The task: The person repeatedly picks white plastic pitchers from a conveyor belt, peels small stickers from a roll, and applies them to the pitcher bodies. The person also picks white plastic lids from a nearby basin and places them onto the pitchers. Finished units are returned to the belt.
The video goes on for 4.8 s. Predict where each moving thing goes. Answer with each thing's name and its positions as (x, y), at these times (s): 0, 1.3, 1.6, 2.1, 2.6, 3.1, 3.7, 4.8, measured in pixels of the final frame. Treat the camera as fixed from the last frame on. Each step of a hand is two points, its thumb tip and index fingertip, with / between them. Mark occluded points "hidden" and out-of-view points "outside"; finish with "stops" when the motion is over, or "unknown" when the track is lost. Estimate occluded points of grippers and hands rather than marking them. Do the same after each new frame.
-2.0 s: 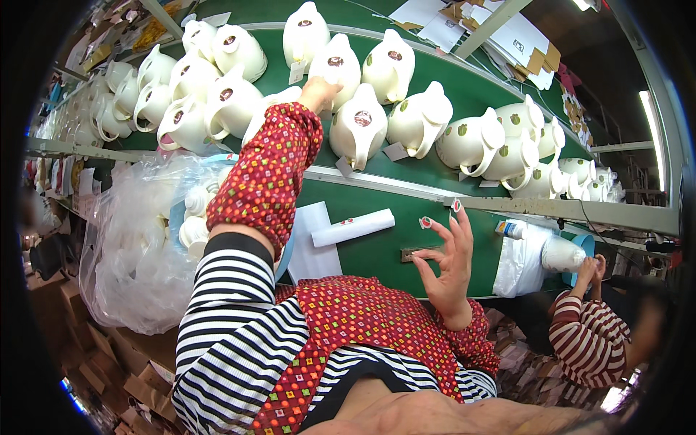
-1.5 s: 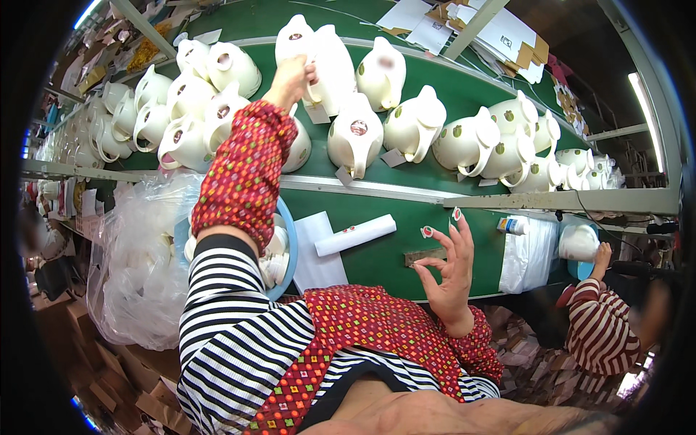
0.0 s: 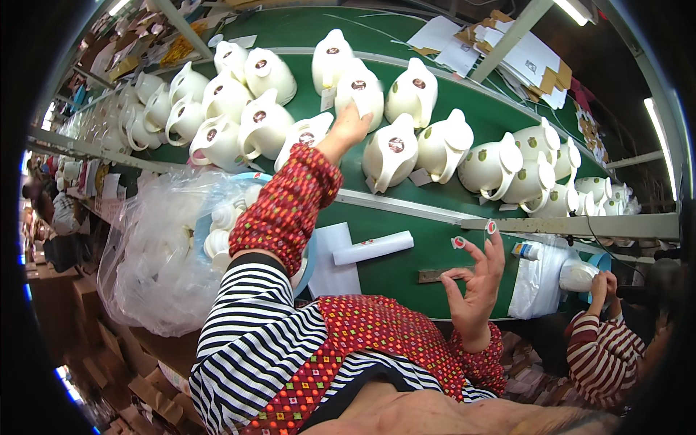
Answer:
white plastic pitcher: (304, 139) (366, 270) (368, 282) (370, 289) (375, 288) (336, 178) (345, 146) (345, 146)
white plastic pitcher: (332, 62) (332, 62) (332, 62) (332, 62) (332, 62) (332, 62) (332, 62) (303, 108)
small red-green sticker: hidden (388, 324) (373, 322) (363, 318) (366, 308) hidden hidden hidden
small red-green sticker: (459, 243) (401, 272) (381, 275) (371, 270) (387, 254) (421, 242) (415, 225) (402, 254)
small red-green sticker: (490, 226) (440, 243) (410, 248) (394, 246) (404, 240) (441, 231) (436, 211) (437, 207)
left hand: (367, 115)/(357, 109) (343, 200)/(365, 197) (363, 213)/(377, 207) (368, 213)/(375, 209) (368, 214)/(374, 209) (332, 175)/(351, 183) (324, 136)/(319, 144) (296, 76)/(316, 70)
right hand: (446, 277)/(487, 239) (397, 315)/(430, 275) (382, 313)/(400, 274) (369, 311)/(377, 276) (367, 302)/(375, 274) (376, 298)/(426, 243) (384, 268)/(429, 219) (406, 262)/(446, 213)

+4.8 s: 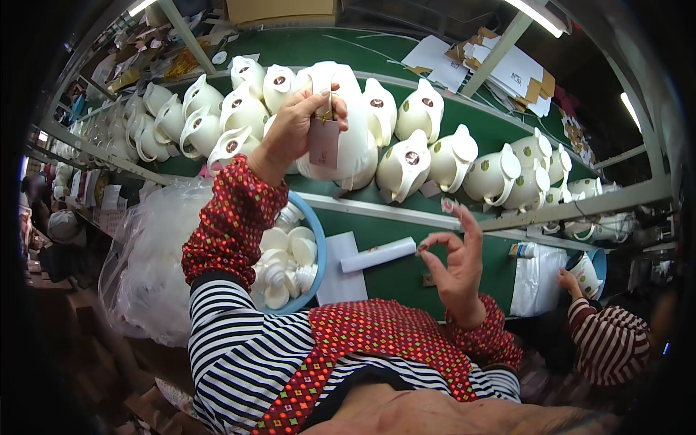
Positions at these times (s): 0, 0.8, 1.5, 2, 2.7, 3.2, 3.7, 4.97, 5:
white plastic pitcher: (332, 120) (374, 290) (377, 295) (372, 153) (331, 95) (338, 105) stops
white plastic pitcher: (285, 144) (285, 144) (285, 144) (285, 144) (285, 144) (285, 144) (311, 151) (359, 279) (359, 279)
small red-green sticker: (421, 249) (385, 303) (379, 305) hidden hidden hidden hidden hidden hidden
small red-green sticker: hidden hidden hidden hidden hidden (419, 218) (401, 275) (362, 308) (362, 308)
small red-green sticker: (449, 206) (402, 249) (410, 250) (428, 239) (446, 227) (446, 206) (432, 227) hidden hidden
left hand: (324, 91)/(340, 87) (377, 216)/(383, 210) (373, 223)/(382, 216) (366, 153)/(389, 148) (332, 97)/(342, 117) (284, 166)/(267, 158) (294, 142)/(304, 150) (344, 221)/(351, 220) (345, 222)/(351, 221)
right hand: (424, 256)/(457, 209) (389, 307)/(409, 250) (380, 303)/(407, 262) (390, 293)/(446, 231) (409, 273)/(449, 227) (424, 251)/(449, 206) (407, 275)/(431, 227) (368, 310)/(364, 263) (367, 311)/(363, 264)

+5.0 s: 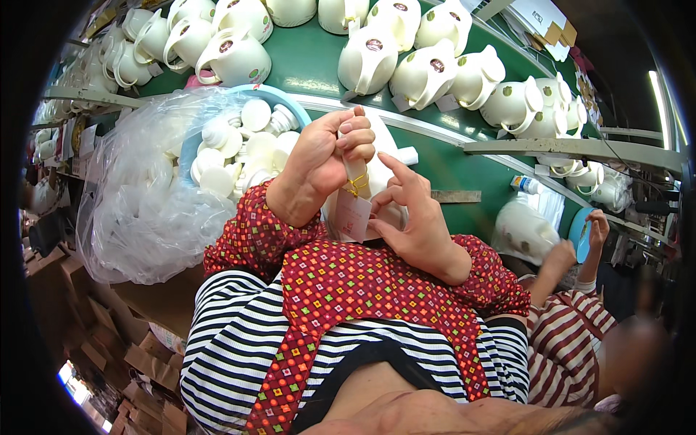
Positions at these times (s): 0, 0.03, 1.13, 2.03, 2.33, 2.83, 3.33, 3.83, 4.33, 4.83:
white plastic pitcher: (370, 179) (370, 179) (309, 36) (313, 28) stops
white plastic pitcher: (236, 59) (236, 59) (236, 59) (246, 21) (313, 97) (349, 164) (346, 164) (269, 54) (253, 52) (267, 53)
small red-green sticker: hidden hidden hidden hidden (353, 166) (350, 202) (346, 199) hidden hidden hidden
left hand: (353, 110)/(363, 108) (354, 110)/(362, 109) (304, 38)/(313, 60) (234, 23)/(240, 26) (275, 45)/(301, 35) (342, 90)/(356, 86) (333, 89)/(348, 84) (256, 62)/(285, 62) (241, 50)/(261, 68) (263, 165)/(250, 139)
right hand: (377, 221)/(380, 157) (376, 222)/(378, 157) (377, 186)/(402, 126) (378, 165)/(379, 156) (359, 175)/(359, 164) (354, 210)/(355, 200) (344, 207)/(353, 171) (355, 197)/(380, 131) (340, 185)/(341, 150) (284, 176)/(276, 173)

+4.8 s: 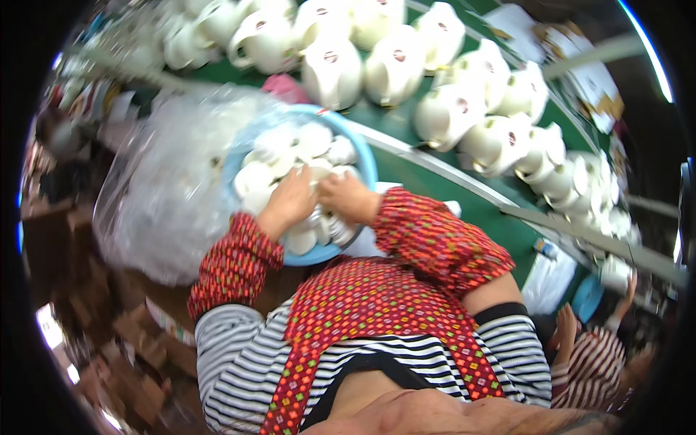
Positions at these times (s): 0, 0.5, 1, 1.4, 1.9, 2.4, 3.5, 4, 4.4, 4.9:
white plastic lid: hidden (477, 157) (519, 140) (521, 136) (520, 140) (523, 138) (533, 144) stops
white plastic lid: hidden hidden hidden hidden hidden hidden (408, 120) (481, 113) stops
white plastic lid: hidden hidden hidden hidden hidden hidden (401, 184) (435, 249) (463, 172) (476, 172)
white plastic lid: hidden hidden (323, 209) (326, 218) (322, 219) (318, 216) (377, 202) (400, 254) (443, 196) (454, 196)
left hand: (316, 193)/(305, 162) (324, 179)/(310, 154) (323, 183)/(308, 163) (326, 187)/(309, 166) (320, 184)/(304, 171) (323, 179)/(307, 167) (383, 161)/(381, 143) (431, 243)/(448, 248) (468, 183)/(458, 161) (481, 184)/(473, 161)
right hand: (334, 207)/(326, 201) (452, 162)/(475, 139) (517, 156)/(514, 124) (517, 152)/(522, 124) (516, 156)/(524, 125) (513, 149)/(525, 124) (397, 132)/(423, 102) (481, 129)/(477, 90) (491, 132)/(472, 96) (487, 128)/(485, 92)

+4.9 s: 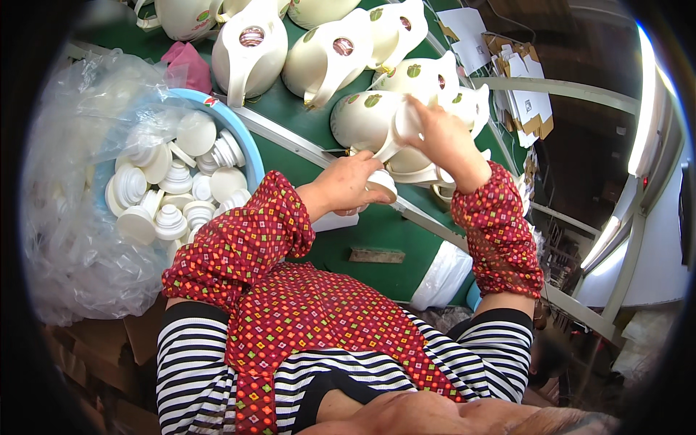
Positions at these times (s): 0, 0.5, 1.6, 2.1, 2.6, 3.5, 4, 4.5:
white plastic lid: (407, 122) (408, 125) hidden hidden hidden hidden (423, 132) (423, 132)
white plastic lid: (381, 185) (380, 186) (465, 107) (483, 112) (480, 119) (479, 115) hidden hidden
white plastic lid: (350, 209) (350, 207) (427, 133) (454, 172) (462, 174) (468, 144) (461, 100) (458, 86)
left hand: (385, 200)/(379, 169) (383, 197)/(378, 168) (469, 98)/(440, 96) (483, 145)/(470, 139) (483, 147)/(473, 139) (474, 114)/(476, 118) (481, 50)/(480, 66) (443, 126)/(438, 89)
right hand: (405, 137)/(414, 95) (415, 144)/(403, 99) (461, 123)/(480, 79) (486, 126)/(491, 96) (486, 129)/(492, 103) (477, 97)/(495, 109) (482, 80)/(452, 89) (456, 100)/(465, 68)

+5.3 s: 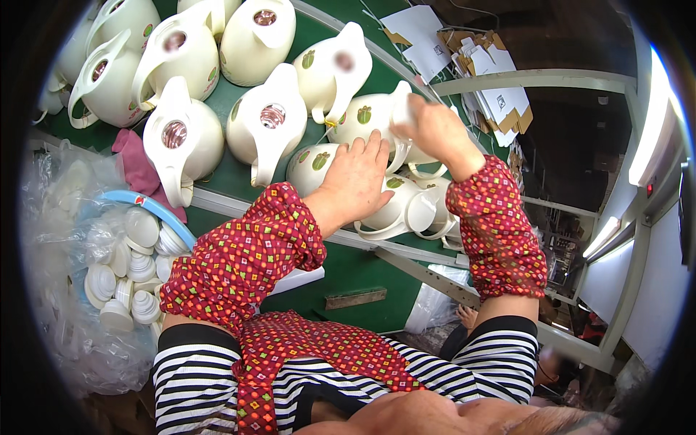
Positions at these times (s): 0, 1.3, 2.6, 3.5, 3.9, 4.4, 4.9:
white plastic lid: (405, 112) (407, 122) (416, 132) (416, 132) (416, 132) hidden hidden
white plastic lid: hidden hidden hidden (328, 146) (305, 108) (301, 117) (304, 119)
handful of white lids: hidden hidden hidden (123, 290) (191, 298) (284, 235) (289, 229)
right hand: (398, 137)/(412, 98) (398, 142)/(399, 103) (178, 242)/(169, 225) (351, 119)/(328, 107) (321, 93)/(332, 72) (307, 137)/(292, 90) (317, 143)/(292, 98)

